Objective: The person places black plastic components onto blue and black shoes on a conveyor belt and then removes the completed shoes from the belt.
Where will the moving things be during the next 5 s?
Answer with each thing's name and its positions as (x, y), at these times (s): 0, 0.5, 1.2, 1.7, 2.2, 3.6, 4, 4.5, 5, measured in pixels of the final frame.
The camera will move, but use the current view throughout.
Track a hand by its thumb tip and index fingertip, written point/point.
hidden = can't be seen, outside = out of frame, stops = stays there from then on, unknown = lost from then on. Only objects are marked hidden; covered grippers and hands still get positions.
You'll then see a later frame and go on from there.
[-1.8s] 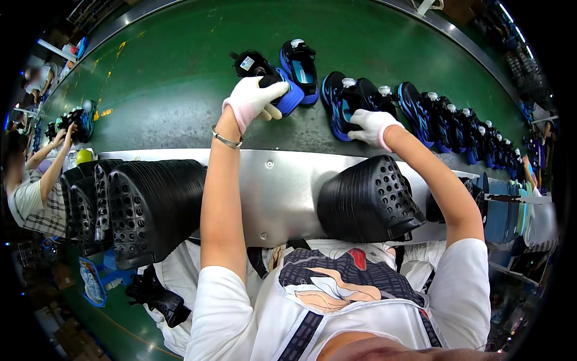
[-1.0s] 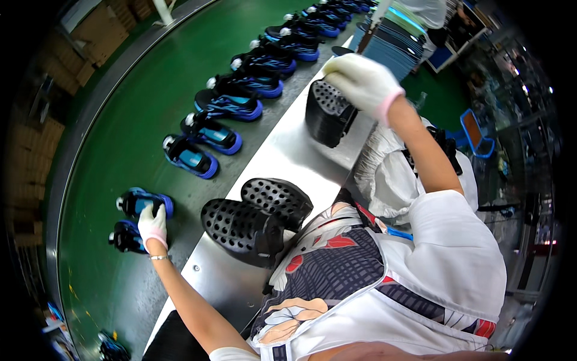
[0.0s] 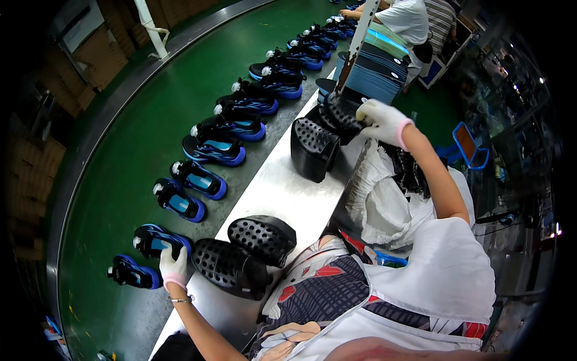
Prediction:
black and blue sneaker: (161, 242) (128, 277) (128, 277) (128, 277) (141, 262) (143, 259) (139, 273) stops
black perforated plastic insert: (341, 112) (177, 192) (147, 268) (162, 255) (154, 246) hidden hidden hidden hidden
left hand: (183, 247)/(176, 247) (144, 248)/(147, 225) (138, 268)/(139, 258) (180, 259)/(168, 256) (182, 246)/(176, 243) (155, 262)/(139, 261) (180, 229)/(174, 227) (182, 231)/(174, 227) (184, 237)/(170, 228)
right hand: (366, 132)/(361, 118) (229, 192)/(203, 177) (164, 270)/(167, 245) (165, 255)/(176, 235) (155, 251)/(163, 235) (280, 101)/(280, 94) (342, 143)/(333, 121) (339, 149)/(331, 128) (340, 148)/(332, 128)

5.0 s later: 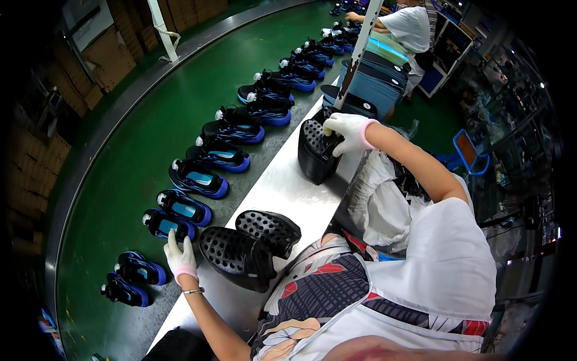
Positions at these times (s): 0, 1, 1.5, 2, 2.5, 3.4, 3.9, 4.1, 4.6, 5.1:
black and blue sneaker: (169, 225) (169, 225) (169, 225) (149, 243) (148, 243) (154, 242) (153, 242) (132, 282) stops
black perforated plastic insert: (319, 138) (149, 265) (158, 257) (160, 234) (158, 232) hidden hidden hidden hidden hidden
left hand: (186, 239)/(172, 230) (118, 276)/(122, 252) (134, 263)/(136, 252) (180, 243)/(173, 238) (181, 243)/(176, 239) (185, 236)/(184, 237) (176, 244)/(166, 244) (160, 248)/(145, 243) (172, 242)/(168, 235) (170, 238)/(165, 235)
right hand: (338, 153)/(331, 134) (162, 259)/(155, 241) (164, 260)/(171, 239) (160, 230)/(166, 209) (165, 234)/(166, 227) (159, 237)/(156, 232) (174, 202)/(181, 191) (293, 125)/(294, 122) (345, 137)/(342, 124) (350, 139)/(350, 124)

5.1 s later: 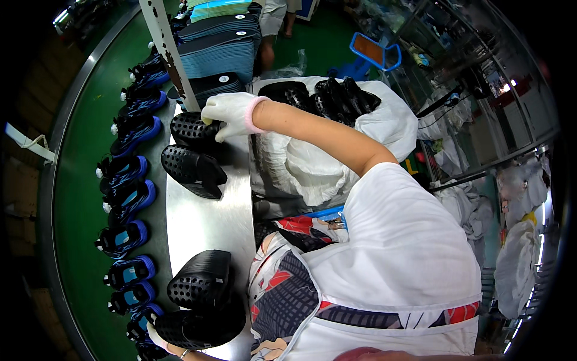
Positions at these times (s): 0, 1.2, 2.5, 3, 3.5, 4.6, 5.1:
black and blue sneaker: (132, 297) (132, 297) (132, 297) (155, 342) (157, 335) (168, 357) (168, 357)
black perforated plastic insert: (194, 128) outside (155, 349) (152, 345) hidden hidden hidden
left hand: (158, 316)/(154, 315) outside (169, 338)/(162, 339) (167, 335)/(161, 336) (163, 324)/(166, 322) (162, 323)/(153, 324) (167, 319)/(160, 319)
right hand: (219, 137)/(210, 122) outside/(144, 348) (153, 350)/(146, 330) (155, 346)/(146, 329) (159, 340)/(154, 330) (121, 208)/(123, 195) (211, 170)/(189, 150)

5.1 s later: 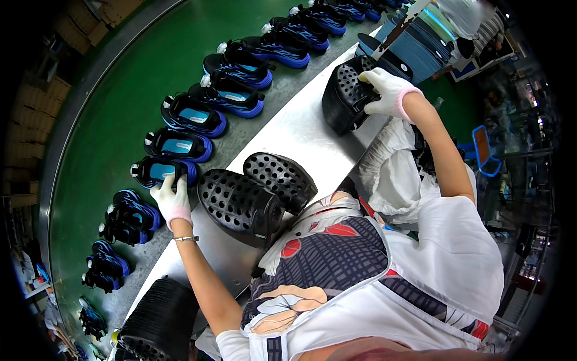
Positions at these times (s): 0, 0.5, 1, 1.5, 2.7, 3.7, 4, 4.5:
black and blue sneaker: (164, 171) (164, 171) (164, 171) hidden (157, 178) (157, 180) (145, 186) (132, 213)
black perforated plastic insert: (354, 86) (366, 75) (150, 196) (137, 209) (159, 176) hidden hidden hidden
left hand: (182, 178)/(174, 173) (175, 185)/(156, 178) (110, 190)/(129, 156) (117, 204)/(121, 196) (194, 176)/(186, 174) (181, 178)/(180, 183) (159, 186)/(162, 197) (157, 200)/(141, 194)
right hand: (370, 106)/(364, 79) (383, 100)/(382, 72) (185, 183)/(149, 162) (151, 217)/(156, 186) (165, 171)/(167, 165) (157, 162)/(162, 147) (238, 78)/(247, 68) (400, 60)/(400, 57)

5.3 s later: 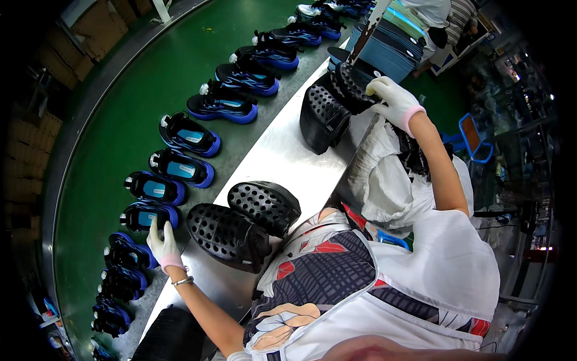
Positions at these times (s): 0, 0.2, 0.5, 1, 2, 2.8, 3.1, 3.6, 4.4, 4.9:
black and blue sneaker: (150, 217) (150, 217) (150, 217) (145, 222) (137, 231) (142, 228) (142, 228) (141, 225) (129, 267) (129, 267)
black and blue sneaker: (155, 188) (155, 188) (155, 188) (155, 188) (155, 188) (155, 188) (155, 188) (155, 188) (138, 225) (152, 202)
black perforated plastic insert: (354, 83) (345, 65) (147, 188) (141, 251) (149, 216) hidden hidden hidden hidden hidden
black perforated plastic insert: (325, 106) (325, 106) (325, 106) (325, 106) (325, 106) (325, 106) (325, 106) (325, 106) (325, 106) (314, 116)
left hand: (167, 224)/(156, 218) (152, 231)/(138, 227) (130, 241)/(131, 204) (129, 267)/(123, 246) (165, 225)/(159, 224) (170, 218)/(168, 218) (170, 218)/(169, 218) (167, 222)/(165, 223) (158, 229)/(147, 228) (173, 204)/(164, 202)
right hand: (377, 106)/(372, 92) (367, 91)/(362, 72) (197, 193)/(173, 185) (155, 260)/(153, 233) (140, 223)/(146, 195) (149, 226)/(150, 220) (147, 225)/(146, 218) (143, 231)/(143, 217) (332, 99)/(331, 91) (334, 134)/(328, 112)

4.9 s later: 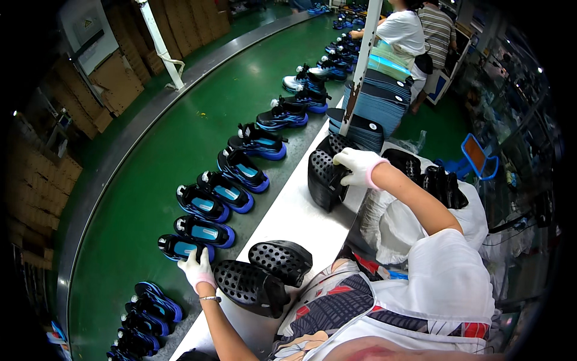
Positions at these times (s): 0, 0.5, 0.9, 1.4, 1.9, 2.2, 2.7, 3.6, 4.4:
black and blue sneaker: (185, 248) (176, 249) (176, 249) (176, 249) (176, 249) (178, 252) (178, 256) (177, 262) (177, 268)
black perforated plastic insert: (326, 169) (330, 162) (228, 216) (173, 288) (183, 259) (177, 253) hidden hidden hidden
left hand: (205, 251)/(196, 249) (200, 265)/(183, 257) (170, 261)/(176, 242) (144, 296)/(152, 278) (189, 269)/(184, 263) (204, 265)/(193, 258) (206, 261)/(199, 259) (205, 265)/(202, 266) (197, 277)/(189, 276)
right hand: (345, 182)/(338, 164) (350, 173)/(346, 154) (268, 218)/(249, 191) (190, 284)/(177, 263) (193, 260)/(198, 238) (185, 252)/(187, 235) (188, 262)/(185, 258) (179, 266)/(173, 265) (250, 195)/(255, 186)

